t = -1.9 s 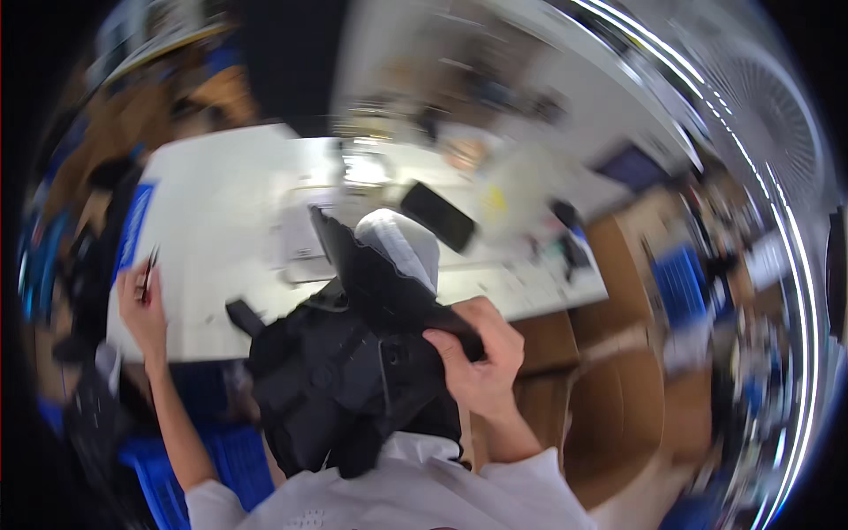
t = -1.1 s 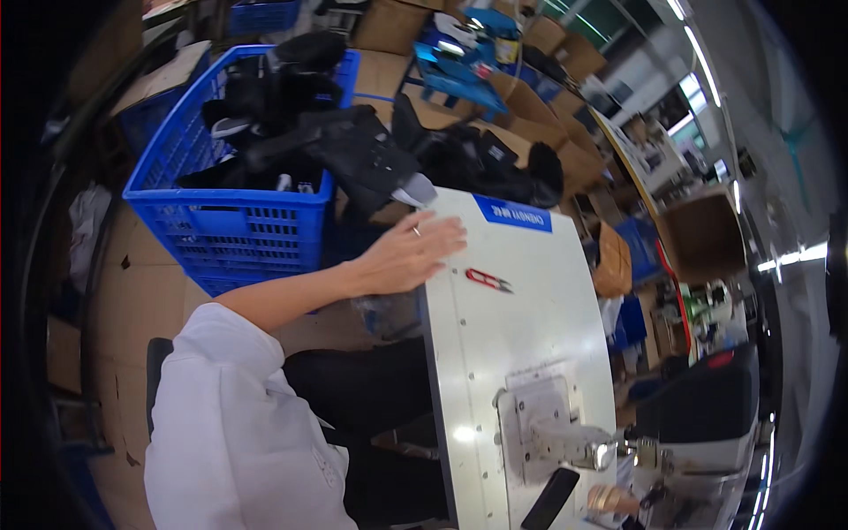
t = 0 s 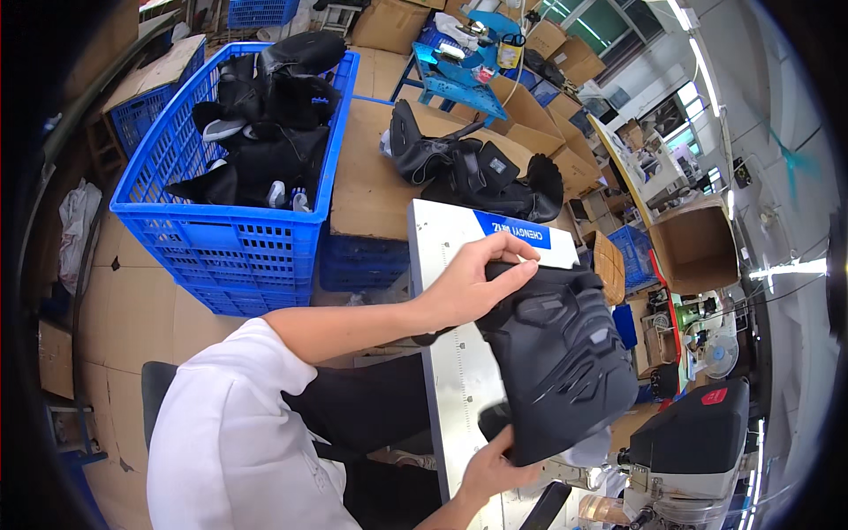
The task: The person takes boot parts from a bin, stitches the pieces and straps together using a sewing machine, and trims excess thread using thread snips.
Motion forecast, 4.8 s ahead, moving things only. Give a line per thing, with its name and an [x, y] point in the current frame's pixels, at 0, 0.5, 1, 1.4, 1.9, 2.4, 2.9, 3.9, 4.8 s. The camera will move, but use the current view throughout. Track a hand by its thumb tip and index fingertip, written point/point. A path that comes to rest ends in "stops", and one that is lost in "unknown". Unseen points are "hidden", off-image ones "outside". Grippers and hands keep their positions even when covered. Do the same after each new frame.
black boot upper: [556, 358] [565, 397] [519, 431] [471, 458] [492, 461] [517, 470] [539, 460] [531, 449] [532, 452]
left hand: [532, 275]/[531, 264] [486, 312]/[495, 295] [551, 368]/[566, 367] [583, 466]/[593, 447] [573, 410]/[580, 406] [581, 409]/[588, 391] [606, 431]/[607, 429] [590, 428]/[598, 423] [606, 421]/[607, 420]
right hand: [513, 425]/[539, 427] [592, 438]/[588, 428] [551, 462]/[577, 453] [480, 446]/[511, 435] [522, 473]/[530, 466] [561, 467]/[557, 461] [567, 476]/[573, 468] [550, 465]/[567, 459] [544, 473]/[546, 471]

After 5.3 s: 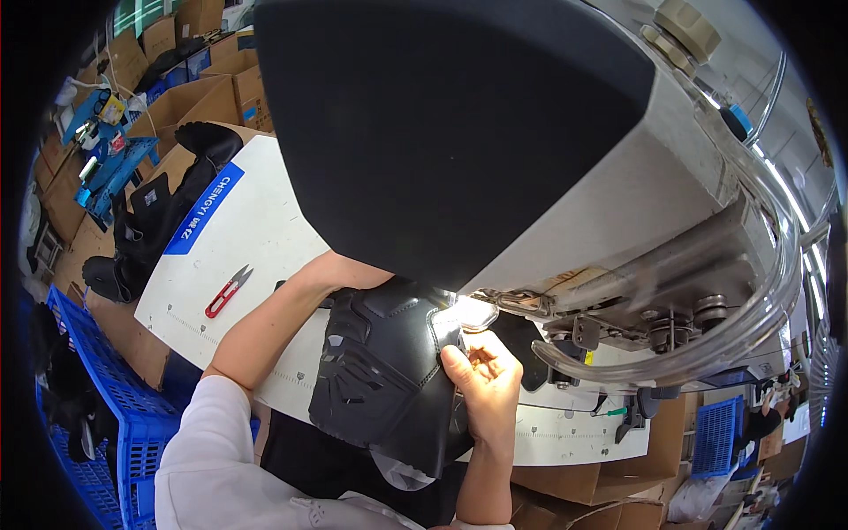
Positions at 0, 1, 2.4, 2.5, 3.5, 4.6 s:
black boot upper: [391, 374] [423, 352] [386, 345] [388, 343] [382, 344] [402, 364]
left hand: [412, 253]/[422, 249] [436, 435]/[473, 403] [380, 379]/[319, 299] [381, 363]/[324, 292] [362, 318]/[340, 242] [397, 399]/[359, 357]
right hand: [447, 352]/[454, 345] [490, 339]/[500, 330] [435, 357]/[441, 354] [428, 361]/[431, 360] [428, 350]/[429, 364] [461, 350]/[461, 351]

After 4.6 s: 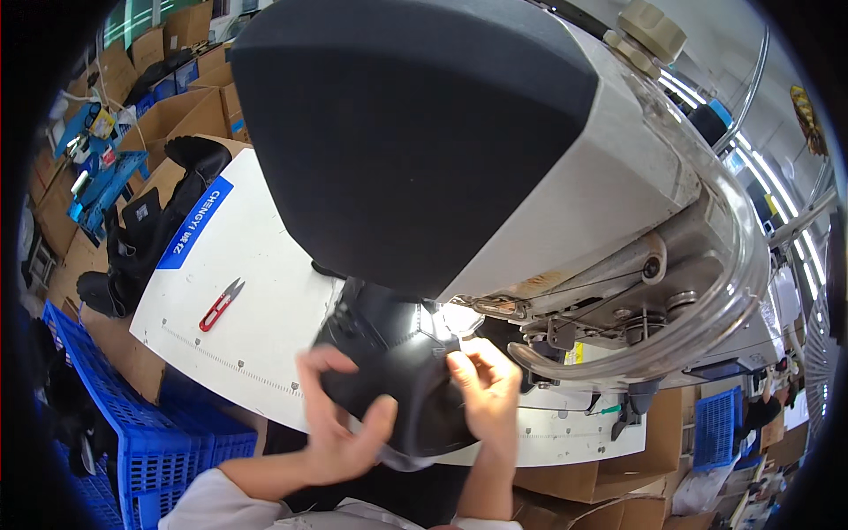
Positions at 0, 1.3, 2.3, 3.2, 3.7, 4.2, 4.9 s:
black boot upper: [395, 371] [389, 357] [381, 350] [357, 337] [346, 318] [347, 316] [382, 357]
left hand: [390, 405]/[352, 365] [377, 360]/[358, 318] [382, 311]/[362, 219] [371, 278]/[392, 258] [363, 245]/[373, 227] unknown
right hand: [452, 356]/[452, 356] [446, 349]/[445, 352] [419, 362]/[418, 374] [408, 345]/[395, 354] [403, 327]/[388, 343] [402, 324]/[389, 345] [433, 355]/[426, 365]

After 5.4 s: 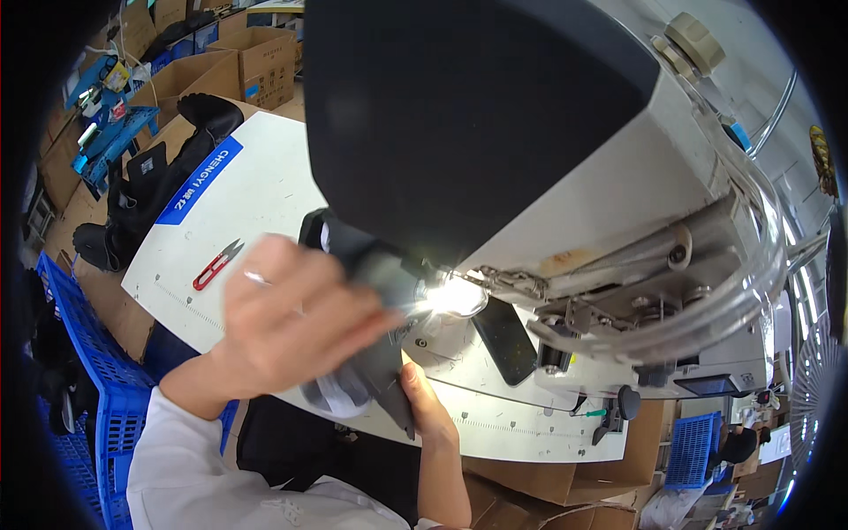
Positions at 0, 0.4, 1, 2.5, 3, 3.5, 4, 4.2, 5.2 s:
black boot upper: [374, 311] [382, 364] [381, 369] [383, 363] [384, 376] [391, 359] [397, 348] [396, 343] [396, 332]
left hand: [380, 311]/[356, 298] [433, 325]/[399, 291] [413, 296]/[394, 274] [417, 324]/[393, 315] [412, 347]/[416, 338] [402, 324]/[394, 314] [406, 307]/[392, 301] [408, 301]/[394, 297] [395, 272]/[385, 272]
right hand: [402, 362]/[374, 342] [404, 388]/[393, 386] [405, 387]/[395, 387] [426, 379]/[391, 393] [428, 387]/[398, 388] [435, 376]/[397, 376] [450, 364]/[391, 357] [459, 360]/[396, 351] [454, 337]/[385, 335]

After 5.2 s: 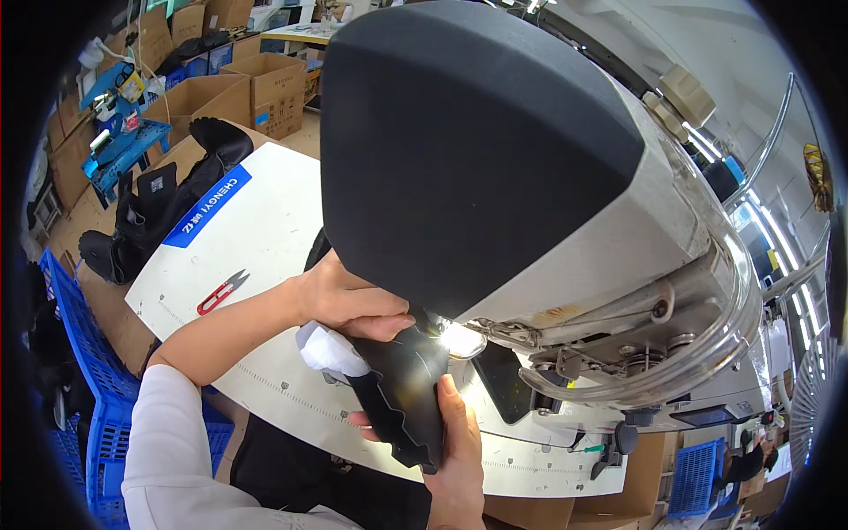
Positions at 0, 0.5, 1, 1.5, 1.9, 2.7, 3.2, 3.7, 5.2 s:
black boot upper: [395, 371] [396, 365] [396, 358] [384, 329] [280, 328] [346, 361] [361, 350] [360, 341] [354, 360]
left hand: [396, 312]/[386, 312] [393, 303]/[368, 305] [350, 282]/[336, 289] [345, 354]/[347, 345] [230, 312]/[226, 282] [397, 286]/[383, 292] [397, 265]/[407, 259] [368, 269]/[381, 252] [410, 331]/[399, 330]
right hand: [452, 378]/[384, 373] [448, 368]/[388, 359] [450, 371]/[394, 359] [435, 365]/[422, 360] [318, 355]/[346, 321] [420, 365]/[433, 355] [428, 365]/[445, 371] [430, 356]/[429, 355] [417, 361]/[408, 375]

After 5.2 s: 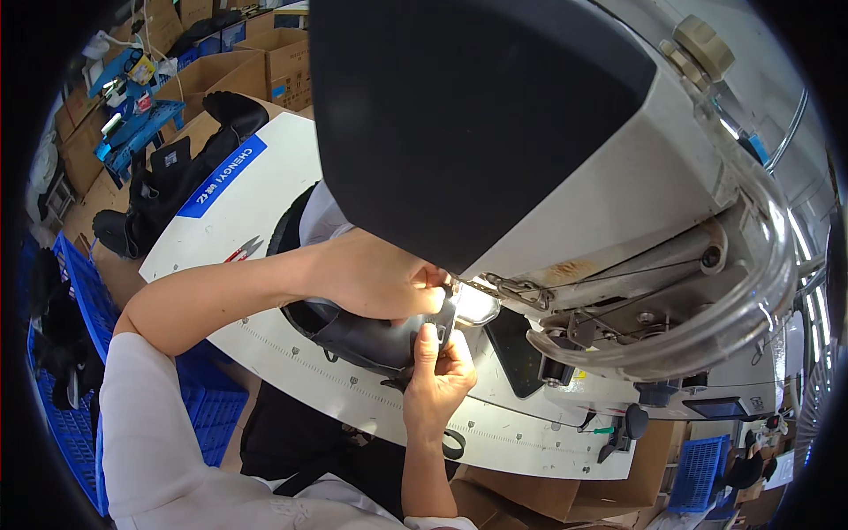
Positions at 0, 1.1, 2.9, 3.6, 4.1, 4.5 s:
black boot upper: [364, 325] [362, 315] [394, 368] [391, 370] [397, 361] [397, 355]
left hand: [422, 295]/[411, 294] [420, 283]/[413, 294] [402, 340]/[432, 330] [408, 331]/[422, 328] [404, 311]/[418, 304] [404, 289]/[423, 288]
right hand: [429, 326]/[419, 342] [418, 321]/[413, 326] [416, 388]/[430, 389] [431, 381]/[445, 385] [438, 363]/[452, 372] [436, 358]/[448, 363]

